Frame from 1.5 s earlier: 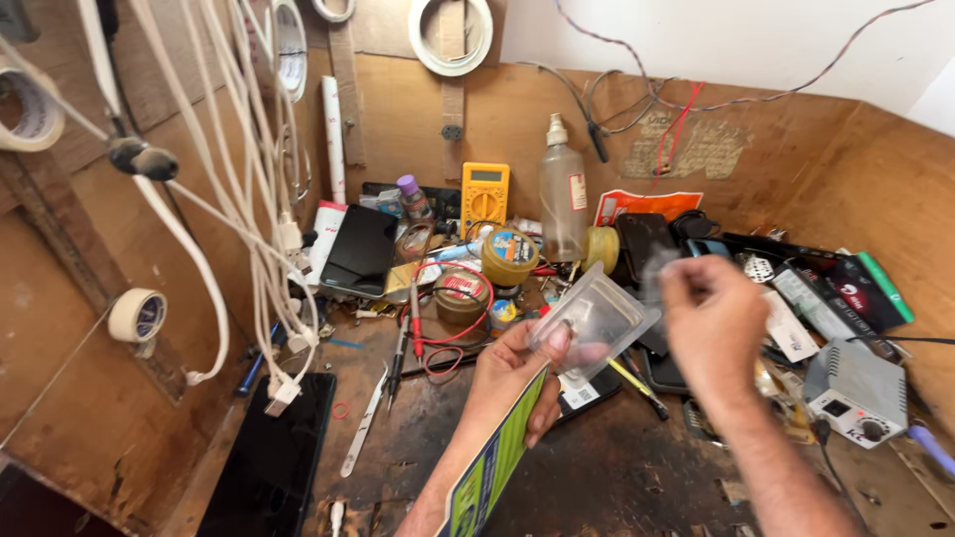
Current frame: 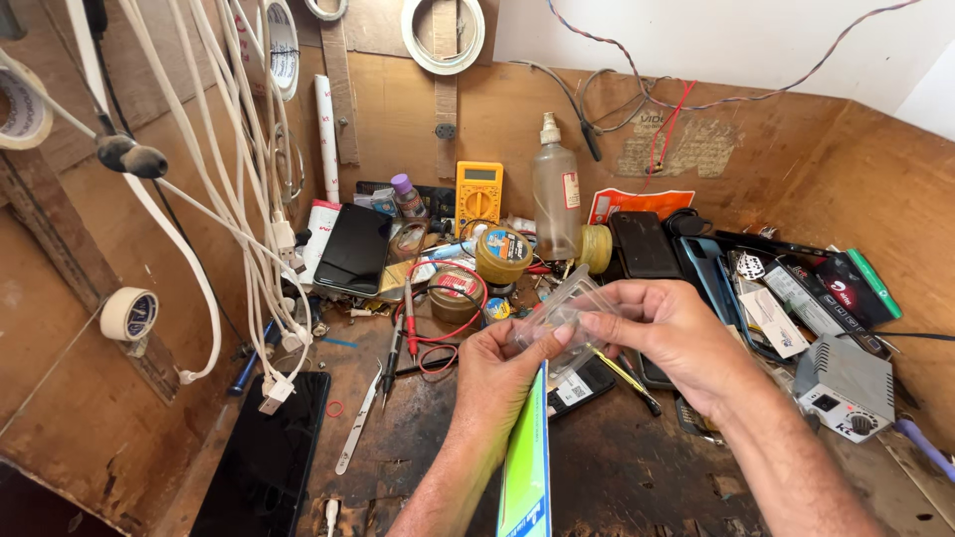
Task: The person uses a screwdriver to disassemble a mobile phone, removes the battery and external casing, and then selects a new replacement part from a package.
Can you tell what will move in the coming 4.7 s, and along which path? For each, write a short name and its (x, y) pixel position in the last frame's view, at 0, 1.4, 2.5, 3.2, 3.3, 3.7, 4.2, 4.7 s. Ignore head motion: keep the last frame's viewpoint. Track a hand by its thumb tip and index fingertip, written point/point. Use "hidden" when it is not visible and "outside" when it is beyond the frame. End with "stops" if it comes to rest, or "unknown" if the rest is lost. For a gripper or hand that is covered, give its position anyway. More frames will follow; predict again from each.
green and blue packaging card: (525, 455) (573, 314) (585, 326) (662, 316) (782, 296) outside hidden hidden
clear plastic blister tray: (567, 321) (642, 283) (622, 291) (661, 330) (775, 313) outside hidden hidden
left hand: (566, 333)/(556, 340) (519, 264)/(589, 313) (543, 290)/(612, 313) (614, 278)/(690, 296) (710, 272)/(811, 304) outside unknown
right hand: (586, 317)/(570, 308) (669, 268)/(664, 273) (637, 277)/(649, 252) (672, 337)/(712, 287) (777, 349)/(863, 294) outside unknown

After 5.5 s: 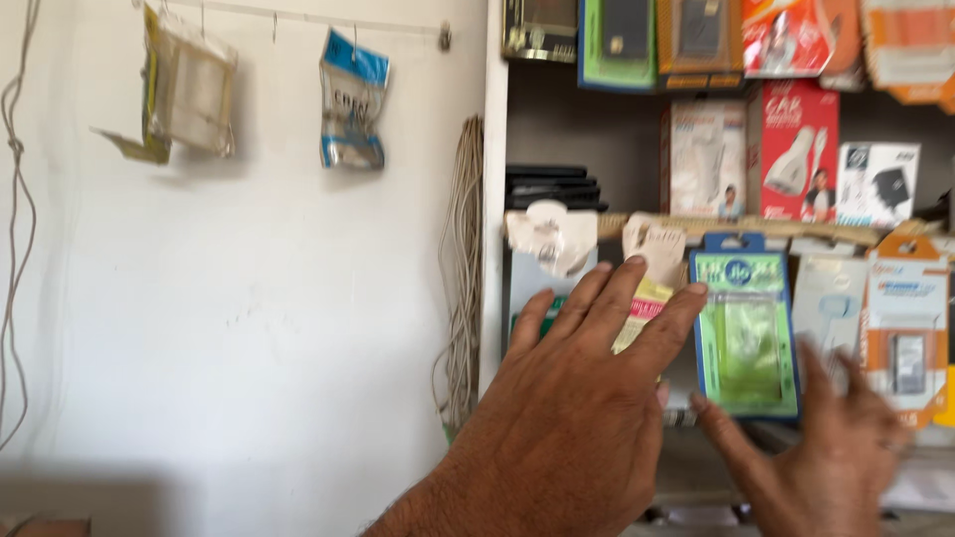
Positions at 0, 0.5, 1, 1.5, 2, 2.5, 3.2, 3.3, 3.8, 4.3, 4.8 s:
left hand: (655, 402)/(686, 287) (524, 390)/(532, 290) outside unknown
right hand: (708, 410)/(811, 344) (521, 344)/(562, 270) outside outside outside outside outside outside outside outside outside

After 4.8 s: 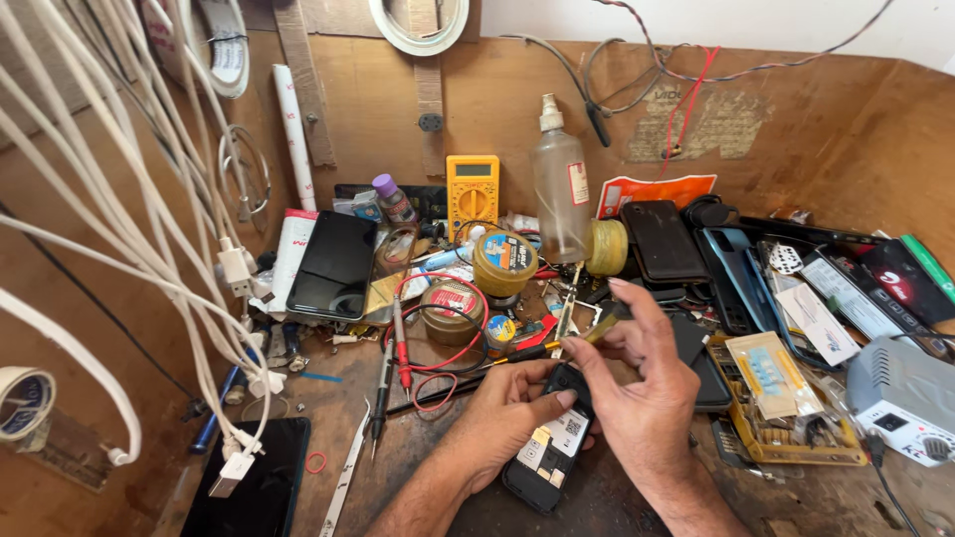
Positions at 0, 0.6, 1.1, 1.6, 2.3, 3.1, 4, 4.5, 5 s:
left hand: (577, 394)/(592, 379) (578, 399)/(594, 382) (577, 401)/(589, 376) (576, 402)/(586, 383) (568, 396)/(574, 379) (574, 396)/(570, 366) (571, 397)/(576, 372) stops
right hand: (578, 343)/(621, 280) (588, 347)/(631, 286) (583, 351)/(616, 286) (574, 344)/(611, 285) (582, 342)/(603, 283) (588, 333)/(609, 274) (592, 339)/(602, 285) stops

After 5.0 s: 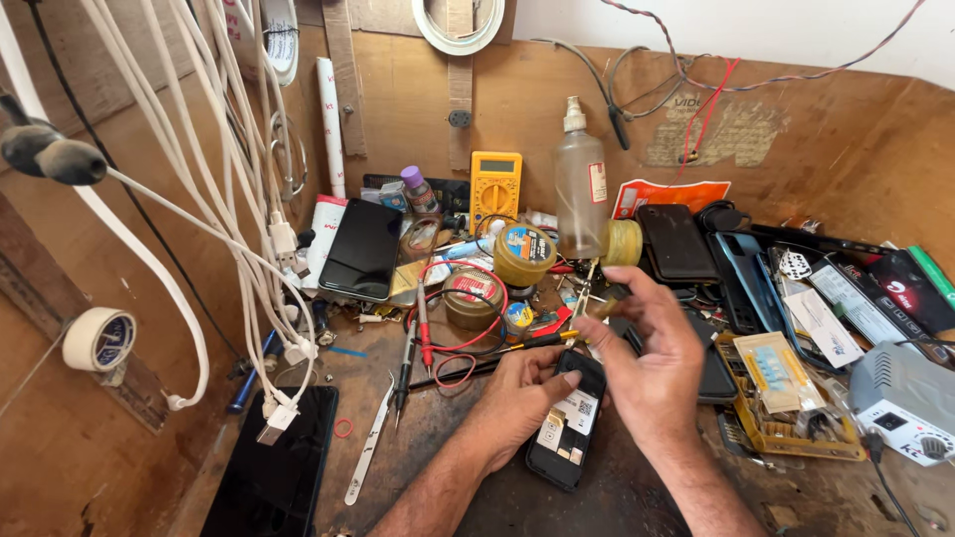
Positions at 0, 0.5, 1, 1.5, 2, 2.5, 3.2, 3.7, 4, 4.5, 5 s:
small black phone with open back: (567, 421) (570, 418) (572, 420) (576, 420) (578, 418) (574, 412) (636, 366) (565, 399) (572, 404) stops
yellow precision screwdriver: (600, 312) (605, 303) (613, 296) (622, 297) (623, 300) (704, 324) (720, 334) (750, 324) (721, 322) (644, 299) (631, 299)
left hand: (580, 378)/(589, 354) (581, 379)/(596, 361) (586, 378)/(598, 361) (589, 379)/(599, 358) (591, 377)/(584, 352) (587, 365)/(597, 364) (615, 383)/(621, 377) (572, 358)/(572, 327) (572, 361)/(564, 335) (581, 367)/(585, 341) (578, 363)/(580, 337)
right hand: (585, 321)/(613, 270) (599, 307)/(614, 263) (602, 307)/(611, 270) (615, 305)/(637, 251) (601, 318)/(646, 252) (702, 323)/(768, 280) (719, 329)/(783, 290) (761, 317)/(826, 307) (723, 311)/(796, 287) (635, 298)/(683, 247) (614, 305)/(658, 257)

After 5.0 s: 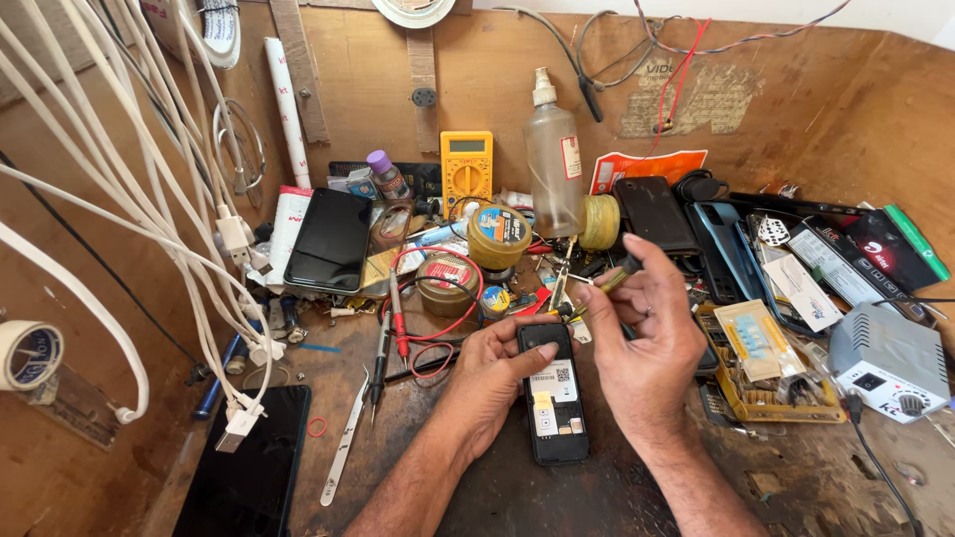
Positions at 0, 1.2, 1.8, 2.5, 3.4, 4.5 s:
yellow precision screwdriver: (606, 283) (592, 291) (586, 300) (588, 290) stops
right hand: (589, 289)/(631, 238) (578, 300)/(609, 239) (567, 303)/(599, 245) (579, 290)/(600, 245) (583, 291)/(593, 242) (583, 287)/(599, 234)

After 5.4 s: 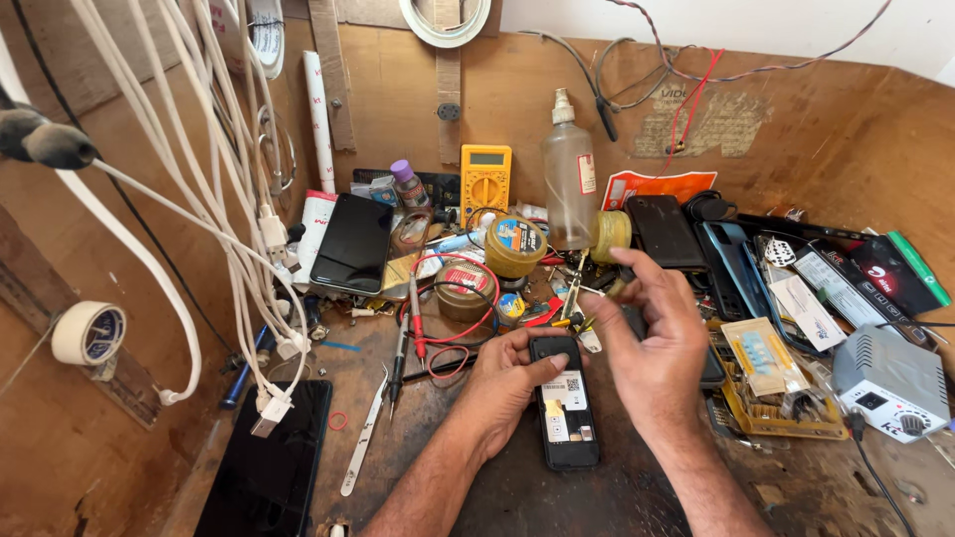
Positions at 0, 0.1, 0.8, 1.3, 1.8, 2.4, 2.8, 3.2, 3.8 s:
small black phone with open back: (564, 401) (565, 403) (566, 403) (571, 403) (579, 385) (644, 339) (653, 349) (609, 358) (611, 375)
yellow precision screwdriver: (606, 297) (605, 298) (613, 295) (669, 308) (739, 321) (754, 321) (764, 322) (758, 336) (709, 326)
left hand: (565, 362)/(570, 335) (566, 363)/(571, 336) (568, 365)/(573, 336) (573, 361)/(577, 336) (600, 360)/(599, 321) (609, 363)/(658, 339) (614, 367)/(668, 344) (632, 330)/(637, 290) (624, 344)/(616, 307)
right hand: (593, 300)/(618, 251) (603, 293)/(617, 244) (614, 299)/(636, 238) (666, 311)/(720, 256) (736, 320)/(820, 287) (753, 317)/(836, 287) (764, 323)/(854, 294) (769, 333)/(843, 305) (698, 335)/(678, 324)

